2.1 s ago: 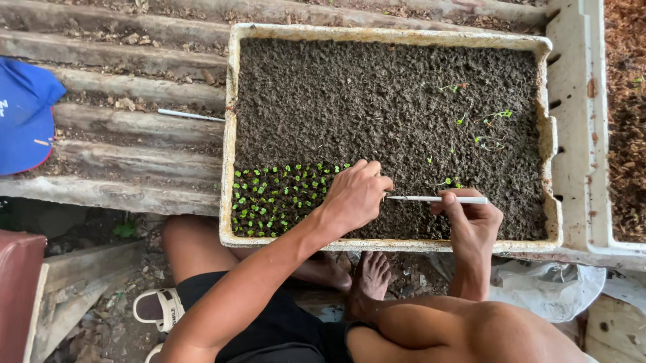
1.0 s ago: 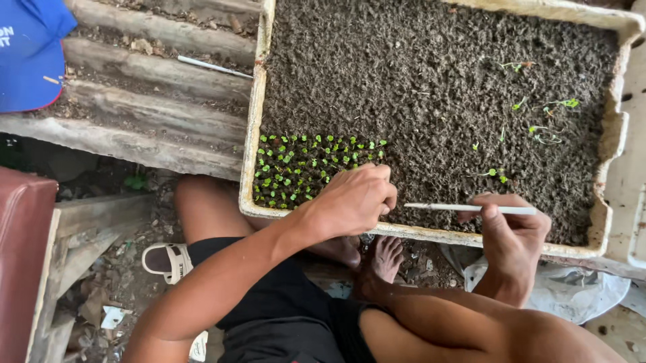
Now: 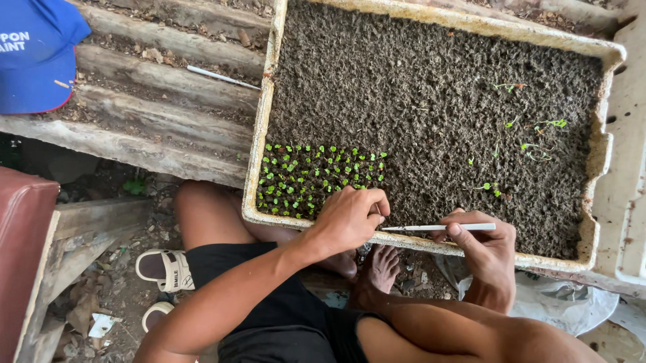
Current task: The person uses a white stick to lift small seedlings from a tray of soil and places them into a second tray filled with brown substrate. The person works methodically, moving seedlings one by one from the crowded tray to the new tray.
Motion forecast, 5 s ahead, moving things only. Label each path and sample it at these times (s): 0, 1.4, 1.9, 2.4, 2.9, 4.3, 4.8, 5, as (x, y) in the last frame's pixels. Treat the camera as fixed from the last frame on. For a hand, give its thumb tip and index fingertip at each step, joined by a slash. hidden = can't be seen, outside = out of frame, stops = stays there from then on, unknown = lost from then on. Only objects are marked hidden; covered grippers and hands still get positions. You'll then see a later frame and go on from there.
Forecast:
white pointed stick: (439, 227) (532, 226) (542, 214) (481, 181) (442, 158) (470, 143) (479, 131) (639, 1)
small green seedling: (486, 187) (486, 187) (492, 187) (409, 151) (400, 131) (447, 144) (412, 123) (397, 131)
left hand: (379, 216)/(384, 218) (460, 189)/(462, 189) (483, 189)/(480, 193) (407, 168)/(408, 161) (397, 142)/(405, 122) (449, 154)/(457, 126) (416, 139)/(422, 112) (399, 138)/(406, 114)
right hand: (448, 230)/(440, 225) (559, 226)/(544, 228) (554, 210)/(546, 215) (490, 171)/(481, 179) (445, 149)/(442, 156) (437, 163)/(446, 152) (446, 157)/(453, 150) (565, 21)/outside

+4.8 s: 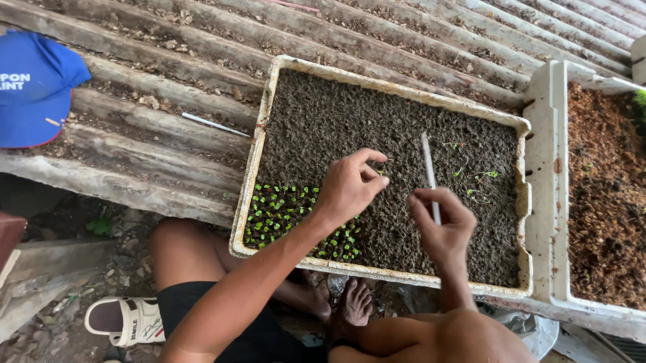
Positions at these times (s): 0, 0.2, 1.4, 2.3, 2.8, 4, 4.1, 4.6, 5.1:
white pointed stick: (431, 179) (524, 98) (424, 207) (381, 185) (442, 210) (488, 251) (479, 247) (427, 225) (429, 224)
small green seedling: (381, 171) (368, 178) (371, 195) (366, 199) stops
left hand: (384, 184)/(388, 164) (370, 184)/(375, 165) (367, 201)/(376, 187) (341, 201)/(349, 193) (379, 219)/(378, 220) (404, 219)/(399, 220) (391, 212)/(386, 214) (385, 212)/(381, 215) (385, 210)/(381, 213)
right hand: (407, 200)/(413, 194) (482, 106)/(509, 87) (444, 197)/(426, 201) (372, 185)/(376, 197) (451, 202)/(443, 208) (508, 248)/(491, 247) (495, 242)/(479, 243) (436, 219)/(426, 221) (439, 219)/(427, 220)

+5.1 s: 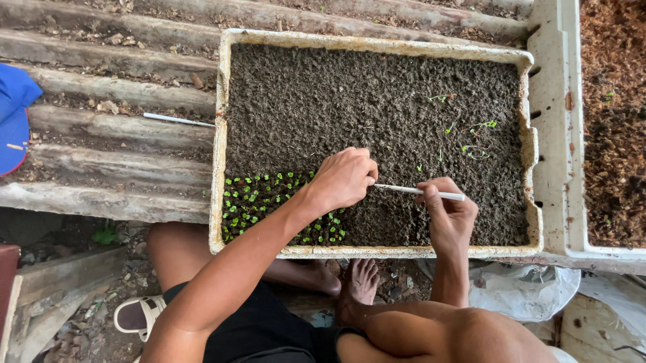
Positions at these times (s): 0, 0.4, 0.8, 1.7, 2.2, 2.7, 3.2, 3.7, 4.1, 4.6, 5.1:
white pointed stick: (419, 191) (429, 196) (422, 194) (408, 186) (397, 187) (393, 177) (380, 172) (409, 175) (428, 179) (367, 184) (401, 180)
left hand: (372, 181)/(369, 184) (373, 181)/(370, 185) (361, 183)/(359, 187) (360, 177)/(357, 182) (349, 179)/(345, 184) (341, 172)/(344, 180) (331, 177)/(337, 184) (357, 174)/(356, 175) (363, 174)/(358, 179) (324, 190)/(320, 196) (347, 192)/(341, 197)
right hand: (429, 184)/(417, 187) (442, 189)/(428, 191) (439, 187)/(425, 189) (418, 180)/(414, 181) (410, 181)/(407, 184) (402, 170)/(401, 175) (379, 163)/(382, 174) (417, 162)/(417, 175) (445, 167)/(440, 180) (359, 184)/(367, 184) (409, 170)/(410, 177)

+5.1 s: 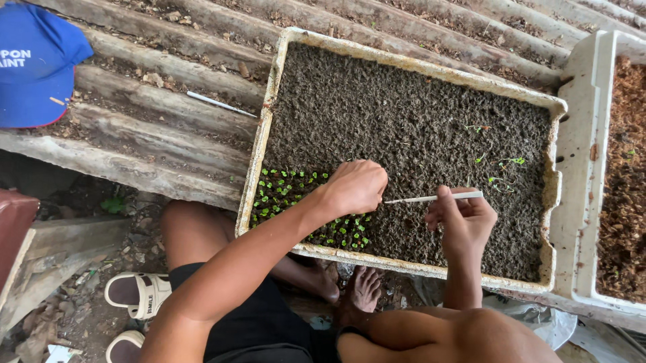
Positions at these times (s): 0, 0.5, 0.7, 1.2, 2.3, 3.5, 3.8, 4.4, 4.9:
white pointed stick: (433, 198) (420, 195) (415, 194) (540, 244) (422, 209) (426, 213) (425, 212) (421, 203) (584, 260)
small green seedling: (479, 159) (479, 159) (479, 159) (479, 159) hidden hidden (385, 212) hidden hidden
left hand: (374, 201)/(368, 205) (376, 186)/(370, 197) (369, 186)/(366, 198) (450, 170)/(444, 170) (355, 217)/(350, 224) (378, 202)/(374, 209) (383, 199)/(377, 207) (389, 207)/(386, 207) (465, 122)/(464, 130)
right hand: (443, 189)/(442, 197) (423, 186)/(423, 194) (415, 189)/(417, 194) (557, 247)/(555, 250) (420, 206)/(420, 209) (430, 208)/(426, 212) (423, 205)/(422, 211) (411, 198)/(420, 208) (600, 257)/(588, 261)

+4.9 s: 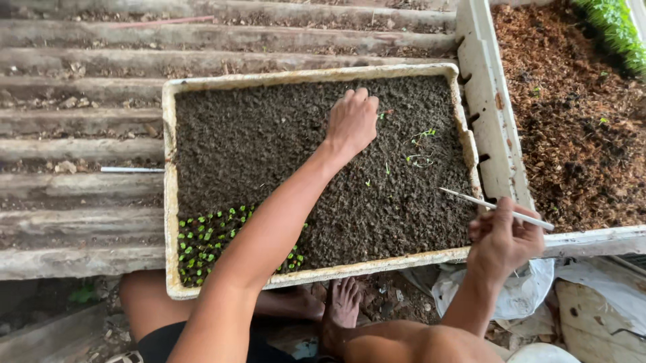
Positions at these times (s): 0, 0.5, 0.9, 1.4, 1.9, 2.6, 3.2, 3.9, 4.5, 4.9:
white pointed stick: (497, 208) (468, 205) (402, 211) (351, 222) (347, 222) (339, 214) (335, 208) (342, 222) (370, 212) (550, 219)
seedling with reddish root clump: (382, 115) (372, 148) (308, 240) stops
left hand: (365, 110)/(368, 117) (365, 140)/(365, 151) (294, 227)/(301, 242) (301, 230)/(293, 239) (300, 223)/(296, 233) (265, 231)/(273, 230) (281, 246)/(297, 236) (289, 229)/(313, 219) (296, 266)/(300, 261) (408, 162)/(405, 163)
right hand: (508, 201)/(500, 207) (476, 197)/(475, 205) (406, 202)/(403, 209) (353, 215)/(353, 218) (349, 214)/(349, 219) (333, 208)/(337, 218) (326, 206)/(332, 209) (340, 215)/(344, 219) (368, 205)/(372, 211) (558, 216)/(552, 215)

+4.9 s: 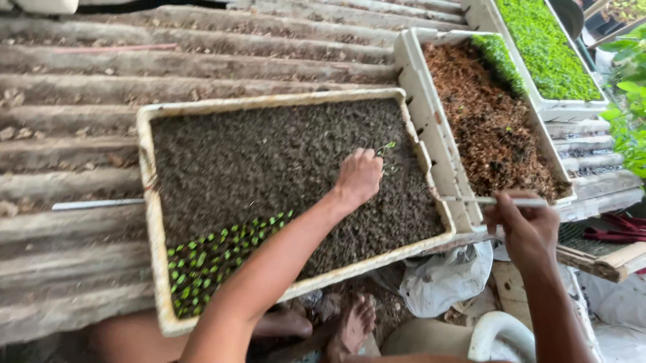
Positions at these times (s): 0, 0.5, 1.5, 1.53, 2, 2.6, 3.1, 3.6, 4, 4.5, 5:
white pointed stick: (495, 201) (499, 224) (410, 211) (411, 215) (369, 237) (346, 251) (339, 252) (352, 262) (346, 263) (338, 256) (460, 234)
long-stemmed green seedling: (379, 167) (387, 165) (339, 212) (337, 214) (313, 238) (303, 239) (293, 240) (304, 253) (312, 263) hidden hidden
left hand: (378, 170)/(375, 171) (385, 161)/(376, 173) (318, 232)/(318, 217) (317, 235)/(317, 221) (314, 254)/(315, 244) (310, 250)/(311, 244) (277, 259)/(292, 247) (283, 351)/(293, 345) (293, 349)/(301, 343) (300, 291)/(309, 285) (338, 190)/(336, 201)
right hand: (500, 198)/(495, 198) (506, 225)/(500, 221) (423, 201)/(419, 212) (423, 202)/(419, 213) (380, 223)/(376, 232) (352, 241)/(351, 246) (334, 245)/(337, 257) (354, 257)/(351, 265) (342, 262)/(340, 263) (332, 254)/(335, 255) (463, 225)/(458, 237)

